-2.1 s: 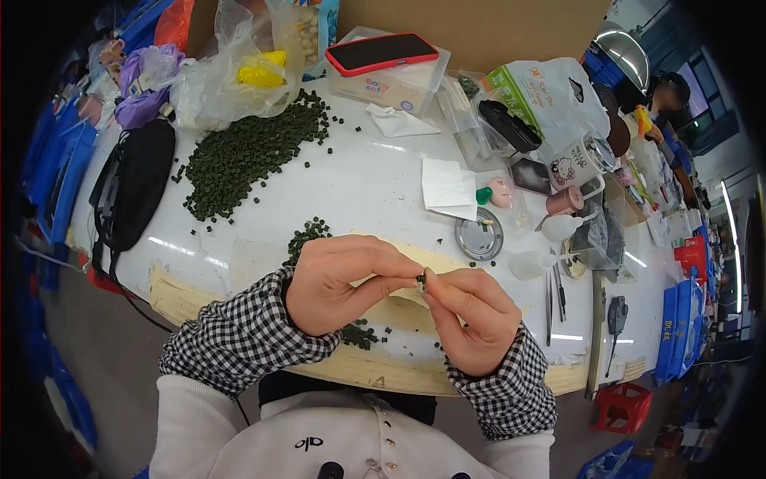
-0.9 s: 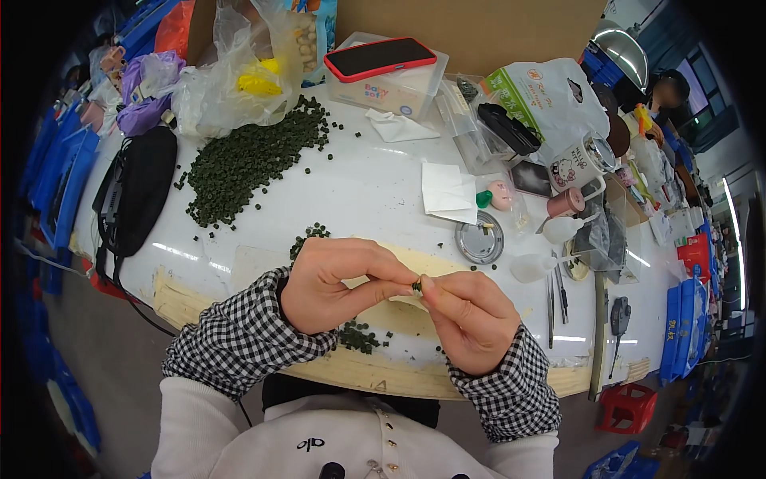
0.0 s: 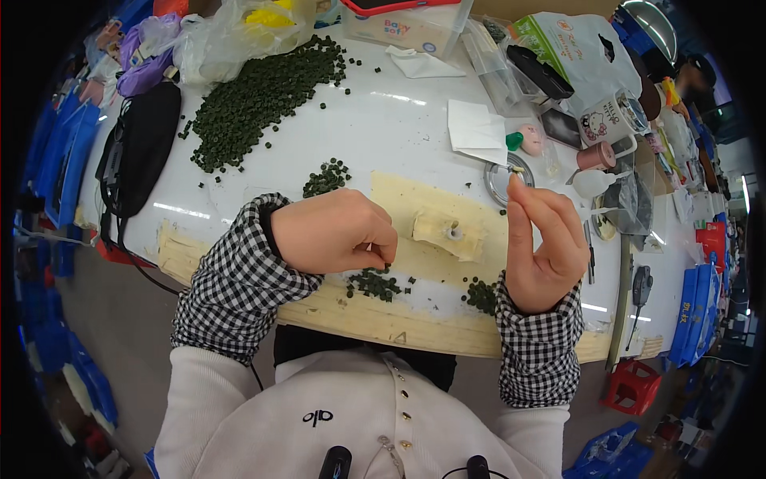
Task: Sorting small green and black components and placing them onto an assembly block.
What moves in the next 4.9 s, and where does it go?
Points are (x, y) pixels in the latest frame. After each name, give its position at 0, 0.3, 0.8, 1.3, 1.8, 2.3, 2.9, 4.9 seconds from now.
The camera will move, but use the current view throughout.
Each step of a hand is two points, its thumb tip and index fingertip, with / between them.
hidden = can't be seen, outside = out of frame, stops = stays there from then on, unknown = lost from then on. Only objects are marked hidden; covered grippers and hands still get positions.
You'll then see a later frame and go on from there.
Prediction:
left hand: (376, 266)/(382, 260) (379, 284)/(399, 249) (403, 320)/(421, 285) (400, 294)/(393, 279) (398, 305)/(382, 295) (398, 313)/(377, 303) (265, 119)/(250, 130) (413, 283)/(396, 265)

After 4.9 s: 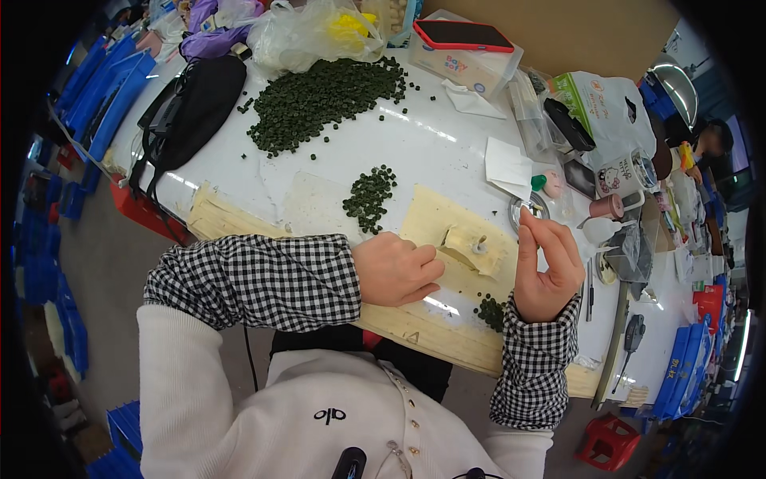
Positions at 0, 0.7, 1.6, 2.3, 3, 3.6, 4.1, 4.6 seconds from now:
left hand: (431, 291)/(419, 271) (393, 249)/(366, 249) (356, 229)/(355, 205) (326, 205)/(337, 167) (377, 241)/(384, 228) (380, 236)/(385, 224) (372, 224)/(380, 215) (468, 249)/(479, 242)

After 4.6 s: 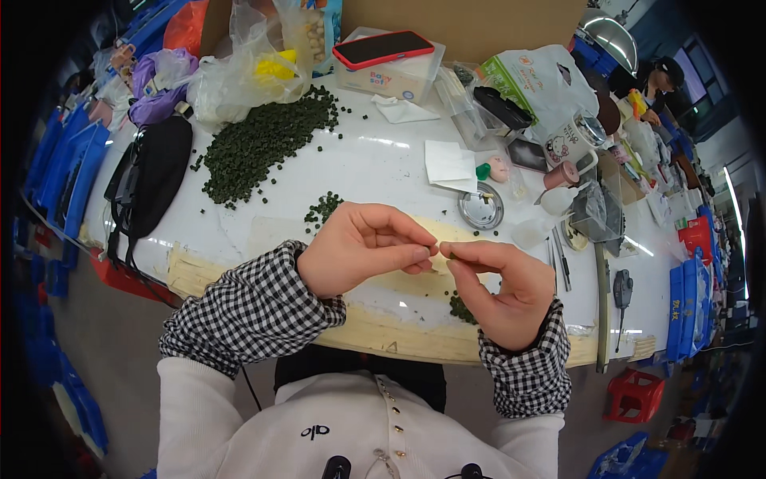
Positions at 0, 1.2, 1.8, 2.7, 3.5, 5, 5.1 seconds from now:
small dark green component: (432, 249) (422, 244) (424, 248) (416, 237) (413, 228) stops
left hand: (415, 256)/(425, 247) (406, 252)/(420, 232) (407, 255)/(416, 244) (403, 239)/(410, 233) (398, 239)/(408, 221) stops
right hand: (452, 271)/(453, 246) (439, 253)/(434, 234) (434, 253)/(431, 234) (422, 261)/(421, 223) (426, 259)/(419, 224) (431, 257)/(423, 224) (449, 246)/(450, 218)

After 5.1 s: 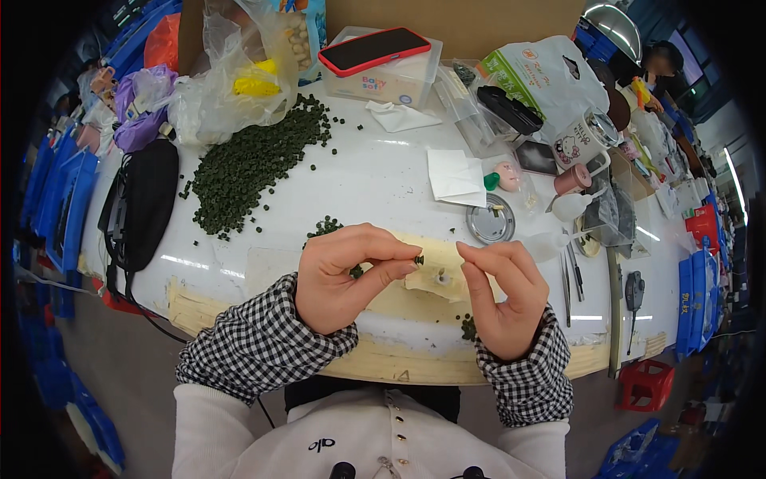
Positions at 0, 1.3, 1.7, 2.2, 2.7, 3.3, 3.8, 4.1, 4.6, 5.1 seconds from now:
small dark green component: (419, 260) (436, 290) (432, 283) (426, 268) (425, 267) (427, 271) (427, 275) (427, 277) stops
left hand: (405, 270)/(416, 251) (422, 294)/(432, 284) (418, 289)/(429, 277) (408, 276)/(422, 261) (409, 274)/(421, 260) (408, 276)/(422, 266) (410, 283)/(422, 266) (412, 285)/(422, 271) stops

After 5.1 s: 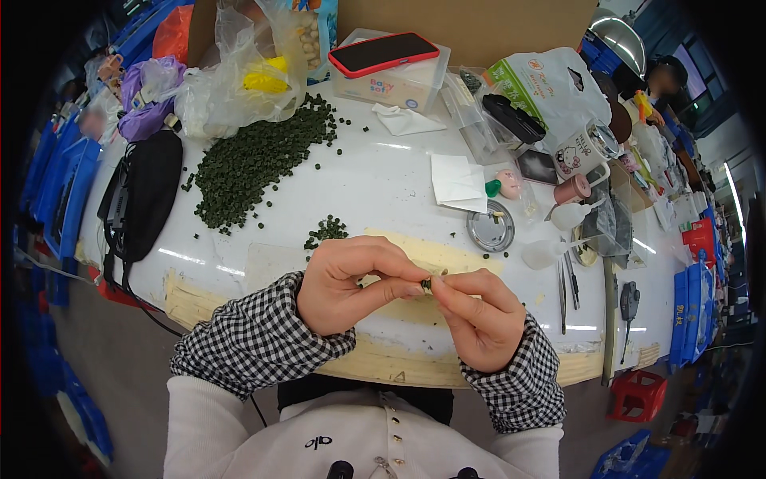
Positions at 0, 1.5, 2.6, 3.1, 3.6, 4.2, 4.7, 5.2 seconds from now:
left hand: (409, 292)/(421, 275) (358, 310)/(363, 300) (416, 315)/(433, 306) (410, 311)/(423, 302) (411, 313)/(418, 306) (412, 316)/(418, 307) stops
right hand: (439, 305)/(431, 280) (470, 317)/(474, 315) (445, 333)/(448, 313) (433, 328)/(441, 307) (423, 323)/(429, 311) stops

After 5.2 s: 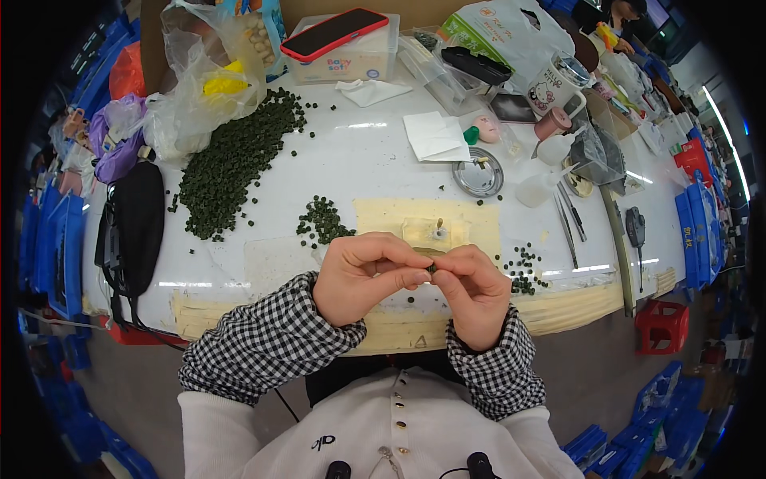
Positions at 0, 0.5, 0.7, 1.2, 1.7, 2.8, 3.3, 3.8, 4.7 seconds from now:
small dark green component: (431, 269) (431, 266) (431, 265) (429, 266) (427, 259) (426, 258) (425, 261) (425, 261) (423, 249)
left hand: (416, 279)/(427, 263) (414, 272)/(425, 257) (415, 273)/(425, 260) (412, 272)/(424, 261) (410, 266)/(422, 255) stops
right hand: (433, 279)/(430, 262) (434, 277)/(434, 258) (433, 277)/(438, 258) (434, 275)/(438, 262) (431, 276)/(434, 256) (430, 279)/(430, 256) (431, 280)/(432, 257) (429, 282)/(430, 256) (449, 229)/(454, 213)

